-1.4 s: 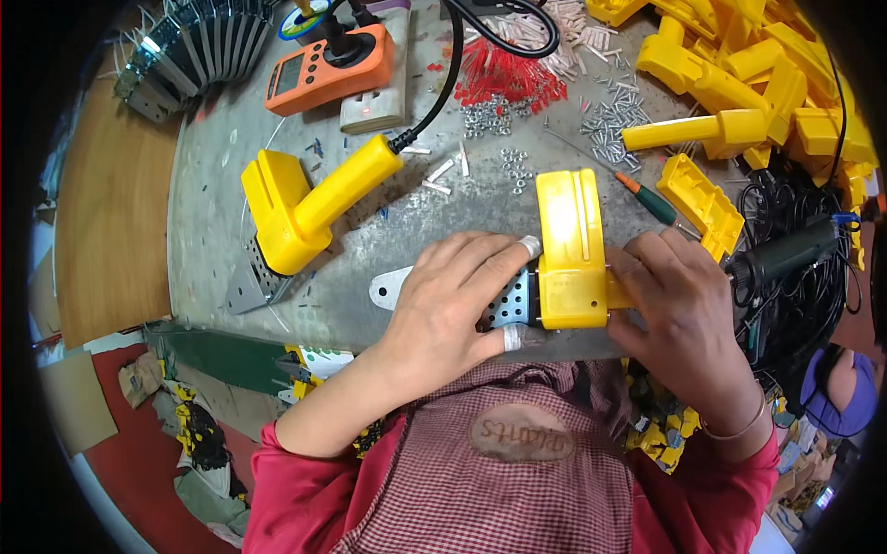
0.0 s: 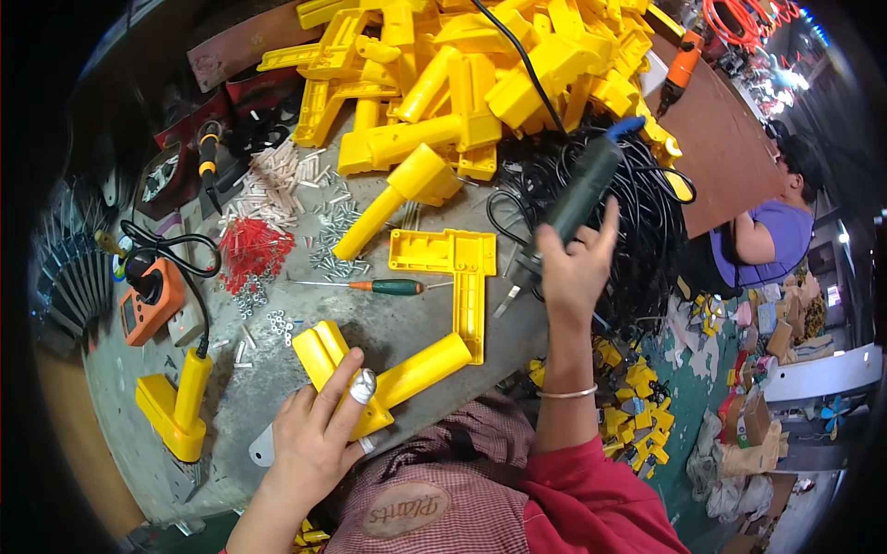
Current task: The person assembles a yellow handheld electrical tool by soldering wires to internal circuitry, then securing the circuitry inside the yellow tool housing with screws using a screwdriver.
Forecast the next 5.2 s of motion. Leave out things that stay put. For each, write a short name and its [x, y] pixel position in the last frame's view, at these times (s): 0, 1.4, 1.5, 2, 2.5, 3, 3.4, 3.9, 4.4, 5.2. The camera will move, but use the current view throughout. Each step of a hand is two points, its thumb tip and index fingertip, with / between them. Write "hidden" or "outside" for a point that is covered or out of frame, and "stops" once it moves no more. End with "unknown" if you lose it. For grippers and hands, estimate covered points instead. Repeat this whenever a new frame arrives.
dark green electric screwdriver: [575, 201] [491, 298] [484, 297] [492, 301] [497, 294] stops
left hand: [362, 447]/[364, 379] [387, 422]/[366, 348] [388, 426]/[360, 350] [265, 381]/[262, 313] [277, 375]/[270, 367] [331, 414]/[312, 410] [331, 414]/[314, 405] [326, 414]/[313, 398] [324, 419]/[313, 406] [329, 423]/[312, 400]
right hand: [548, 232]/[610, 205] [550, 242]/[516, 234] [545, 241]/[506, 230] [553, 246]/[516, 229] [551, 243]/[520, 225] [553, 243]/[522, 233] [551, 242]/[520, 232] [547, 243]/[514, 232] [557, 244]/[521, 236] [568, 232]/[526, 223]

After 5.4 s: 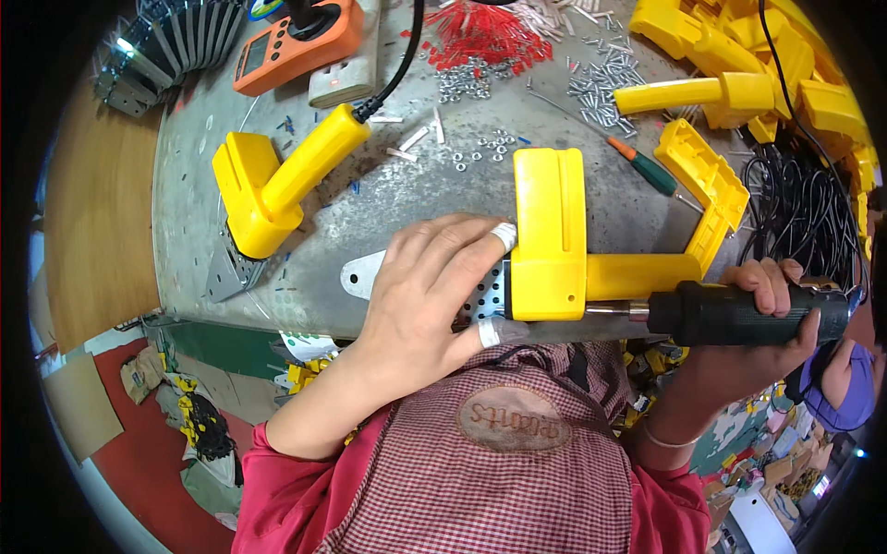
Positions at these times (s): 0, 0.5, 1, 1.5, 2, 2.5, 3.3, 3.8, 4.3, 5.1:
yellow tool housing with metal heating plate: [535, 277] [533, 274] [539, 271] [542, 270] [539, 269] [514, 269] [550, 319] [468, 261] stops
assembled yellow heating tool with cord: [261, 212] [261, 212] [261, 212] [261, 212] [261, 212] [261, 212] [261, 212] [269, 221] [249, 229] [249, 229]
dark green electric screwdriver: [732, 316] [724, 312] [723, 311] [731, 307] [726, 304] [707, 318] [810, 250] stops
left hand: [503, 324]/[504, 237] [507, 323]/[502, 237] [448, 180]/[454, 162] [476, 327]/[465, 311] [488, 321]/[481, 302] [468, 328]/[473, 313] [447, 369]/[444, 291] [376, 167]/[354, 111] [348, 361]/[340, 348] [317, 340]/[288, 329]
right hand: [817, 323]/[799, 270] [805, 322]/[789, 280] [802, 323]/[788, 265] [802, 315]/[788, 266] [801, 312]/[786, 275] [792, 320]/[769, 289] [762, 300]/[770, 260] outside outside [311, 340]/[302, 328]

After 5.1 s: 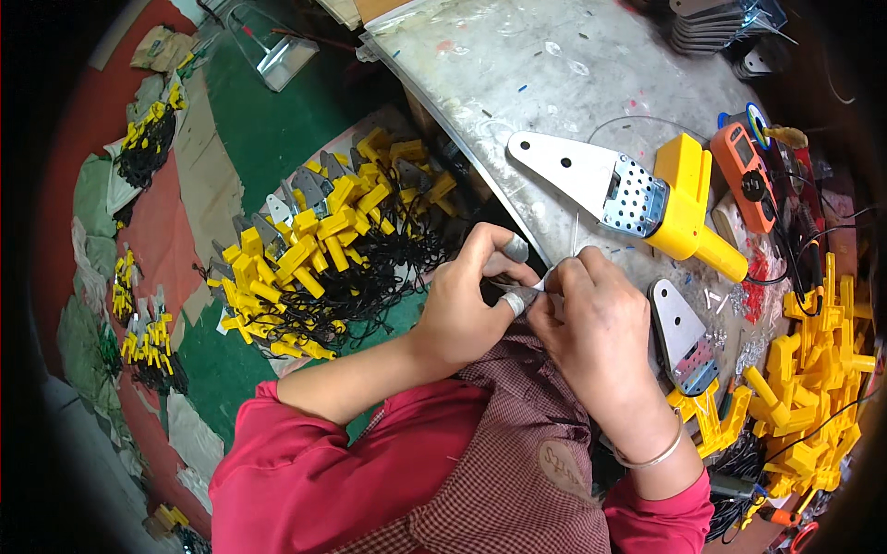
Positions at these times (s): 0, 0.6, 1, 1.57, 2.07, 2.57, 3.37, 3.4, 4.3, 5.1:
yellow tool housing with metal heating plate: [699, 384] [699, 384] [699, 384] [699, 384] [699, 384] [706, 378] [650, 338] [650, 335] [654, 327] [656, 338]
assembled yellow heating tool with cord: [676, 222] [683, 220] [653, 188] [556, 227] [400, 182] hidden hidden hidden hidden hidden
black power cord: hidden hidden hidden hidden hidden hidden hidden hidden [722, 526] [769, 527]
left hand: [522, 292]/[513, 252] [572, 244]/[610, 204] [694, 269]/[725, 247] [667, 331]/[701, 298] [407, 223]/[423, 214] [426, 278]/[435, 271] [621, 332]/[685, 306] [618, 329]/[682, 302] [612, 320]/[677, 290] [612, 327]/[674, 296]
right hand: [549, 300]/[563, 288] [707, 196]/[706, 199] [767, 218]/[780, 171] [853, 244]/[854, 212] [604, 414]/[599, 373] [652, 445]/[662, 424] [715, 540]/[714, 541] [710, 535]/[708, 537] [728, 522]/[729, 522] [773, 529]/[766, 536]

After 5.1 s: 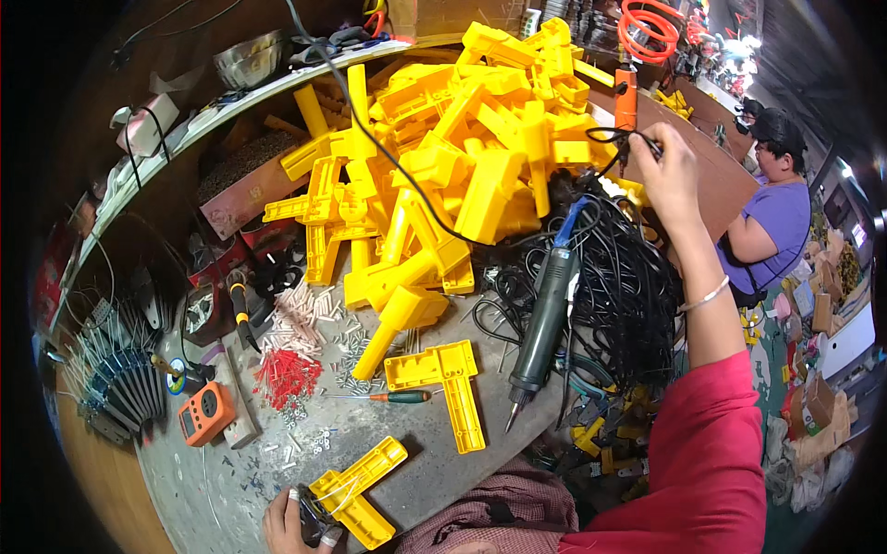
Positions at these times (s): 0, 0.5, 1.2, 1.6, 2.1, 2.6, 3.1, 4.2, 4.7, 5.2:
black power cord: [631, 145] [653, 131] [513, 354] [443, 503] [422, 491] [416, 475] [417, 475] [419, 459] [416, 467] [415, 471]
small white insulating sleeve: hidden hidden hidden hidden hidden [312, 466] [330, 477] [412, 457] [410, 464] [409, 470]
left hand: [330, 532]/[294, 492] [330, 529]/[291, 492] outside/[462, 517] [415, 527]/[409, 506] [287, 471]/[289, 445] [317, 466]/[286, 449] [324, 477]/[293, 446] [308, 461]/[284, 425] [356, 478]/[300, 443] [346, 482]/[289, 434]
right hand: [632, 137]/[646, 142] [661, 117]/[675, 118] [522, 345]/[483, 334] [461, 499]/[433, 487] [407, 486]/[407, 485] [380, 480]/[378, 474] [381, 484]/[379, 476] [392, 468]/[399, 466] [381, 472]/[388, 467] [385, 483]/[386, 475]

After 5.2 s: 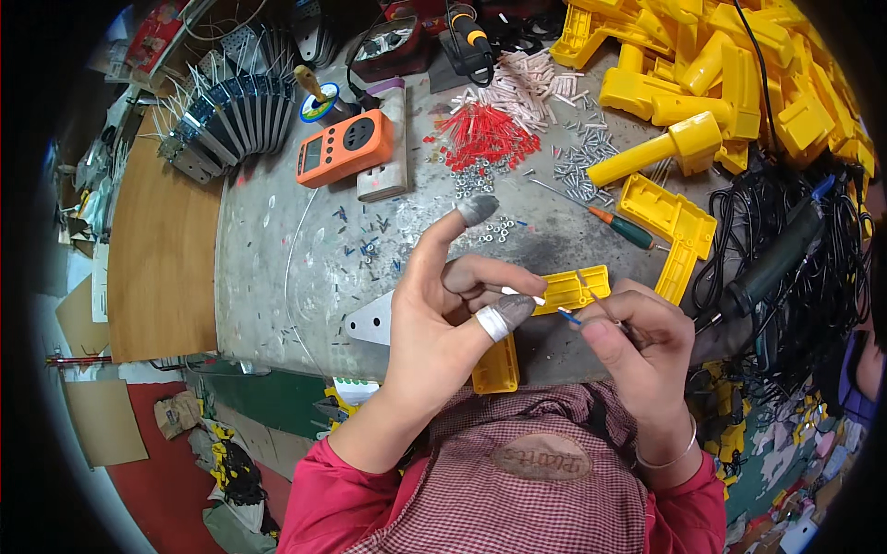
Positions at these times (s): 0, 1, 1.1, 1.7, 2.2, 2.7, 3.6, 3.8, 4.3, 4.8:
yellow tool housing with metal heating plate: [496, 357] [496, 357] [496, 357] [496, 357] [470, 303] [508, 303] stops
black power cord: [628, 334] [621, 348] [624, 352] [607, 355] [626, 357] [662, 357] [612, 321] [612, 325] [586, 315] [526, 337]
small white insulating sleeve: [613, 327] [595, 340] [590, 343] hidden hidden hidden hidden hidden hidden [491, 322]
thin red wire lead: hidden hidden hidden hidden hidden [443, 123] [535, 264] [537, 292] [486, 313] [438, 285]
left hand: [536, 304]/[476, 204] [541, 331]/[494, 233] [576, 368]/[553, 250] [529, 349]/[521, 282] [414, 314]/[426, 269] [414, 146]/[425, 121] [520, 304]/[498, 236] [516, 333]/[491, 266] [468, 334]/[452, 273] [432, 310]/[431, 239]
right hand: [580, 329]/[583, 318] [584, 351]/[595, 334] [588, 358]/[602, 344] [560, 355]/[576, 348] [591, 351]/[590, 344] [678, 342]/[665, 368] [538, 313]/[541, 290] [532, 321]/[534, 307] [515, 316]/[527, 311] [513, 334]/[509, 321]

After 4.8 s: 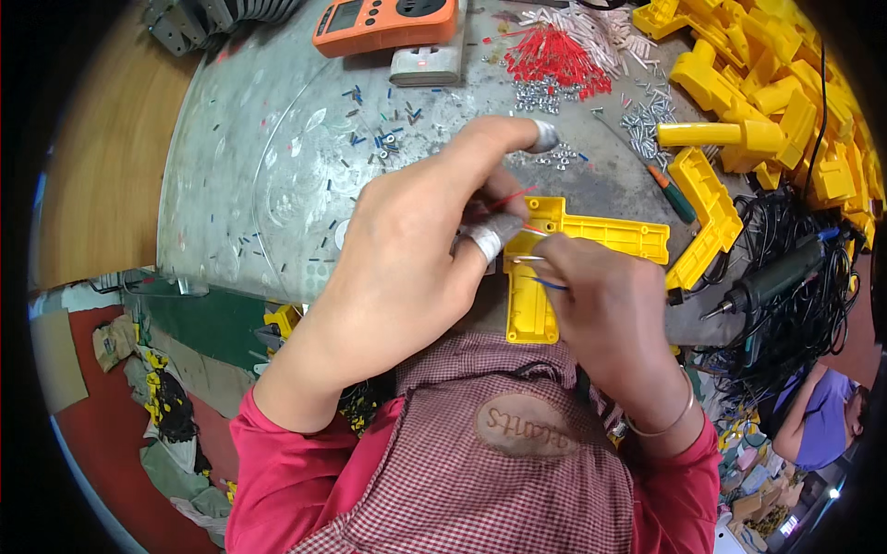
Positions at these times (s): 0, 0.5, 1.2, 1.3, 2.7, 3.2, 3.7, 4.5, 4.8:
black power cord: [565, 284] [640, 339] [667, 290] [663, 285] hidden hidden hidden [629, 341] [629, 341]
small white insulating sleeve: [527, 259] [618, 321] hidden hidden hidden hidden hidden [564, 289] [564, 289]
thin red wire lead: [516, 198] [535, 223] [561, 259] [563, 258] hidden hidden hidden [570, 232] hidden
left hand: [491, 229]/[530, 138] [539, 266]/[588, 191] [552, 271]/[588, 187] [555, 270]/[584, 178] [553, 287]/[624, 197] [548, 299]/[645, 247] [546, 315]/[638, 289] [547, 244]/[586, 154] [539, 240]/[585, 158]
right hand: [550, 277]/[550, 262] [594, 312]/[587, 278] [627, 266]/[618, 271] [636, 262]/[621, 267] [594, 269]/[602, 272] [579, 299]/[587, 294] [585, 291]/[581, 289] [585, 244]/[590, 224] [580, 263]/[591, 252]

